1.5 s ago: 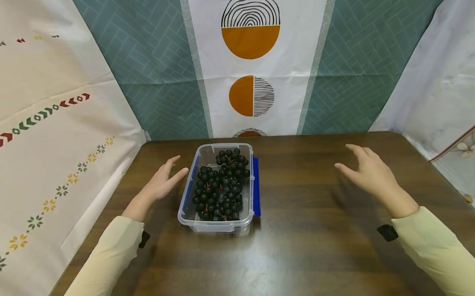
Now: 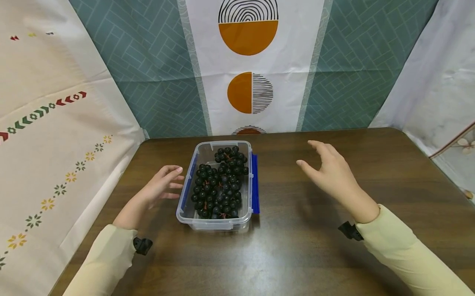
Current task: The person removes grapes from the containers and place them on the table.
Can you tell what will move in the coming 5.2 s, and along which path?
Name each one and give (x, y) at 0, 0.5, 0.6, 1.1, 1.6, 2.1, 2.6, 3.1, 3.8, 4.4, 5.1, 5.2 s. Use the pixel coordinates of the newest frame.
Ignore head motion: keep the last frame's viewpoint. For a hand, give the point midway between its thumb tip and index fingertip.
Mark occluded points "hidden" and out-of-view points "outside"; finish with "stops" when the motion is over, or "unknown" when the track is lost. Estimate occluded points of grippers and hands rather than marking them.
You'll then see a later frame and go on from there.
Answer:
left hand: (178, 167) (180, 173) (180, 174) (180, 180) (181, 181) stops
right hand: (303, 153) (286, 160) (283, 160) (270, 162) (258, 166) (244, 166) (231, 170) (223, 176) (220, 180) (221, 182) stops

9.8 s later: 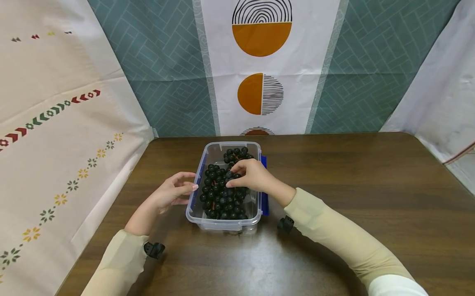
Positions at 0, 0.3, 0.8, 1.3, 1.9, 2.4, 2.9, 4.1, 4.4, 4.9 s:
bunch of dark grapes: (234, 197) (234, 196) (235, 195) (235, 195) (235, 194) (235, 193) (235, 189) (242, 173) (247, 169) (257, 163)
right hand: (226, 179) (228, 178) (230, 177) (232, 175) (233, 173) (235, 170) (234, 164) (247, 145) (255, 140) (267, 135)

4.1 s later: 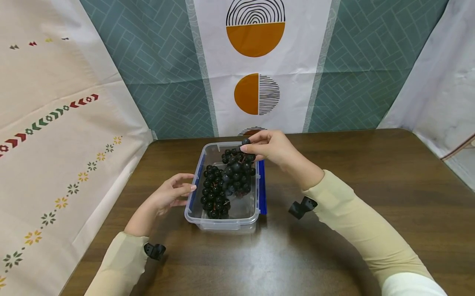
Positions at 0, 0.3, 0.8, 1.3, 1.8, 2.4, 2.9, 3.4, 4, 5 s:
bunch of dark grapes: (238, 173) (243, 168) (253, 163) (269, 157) (278, 158) (289, 163) (294, 172) (295, 181) (291, 185) (289, 182)
right hand: (243, 145) (250, 140) (262, 134) (277, 131) (288, 131) (299, 140) (303, 150) (304, 158) (298, 161) (295, 157)

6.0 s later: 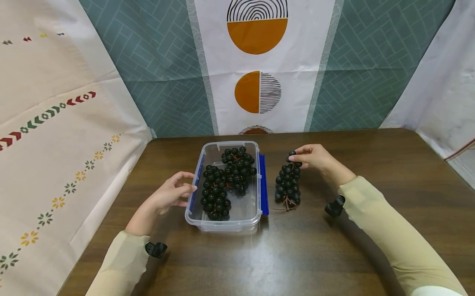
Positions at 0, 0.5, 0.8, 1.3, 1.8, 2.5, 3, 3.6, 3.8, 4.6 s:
right hand: (291, 156) (287, 158) (284, 159) (280, 161) (280, 160) (287, 154) (287, 155) (282, 162) (281, 163) (260, 171)

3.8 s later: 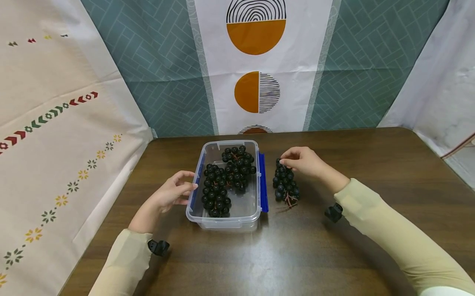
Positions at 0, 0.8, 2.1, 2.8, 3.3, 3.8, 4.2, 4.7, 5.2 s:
right hand: (280, 161) (259, 169) (229, 195) (218, 204) (214, 211) (213, 213) stops

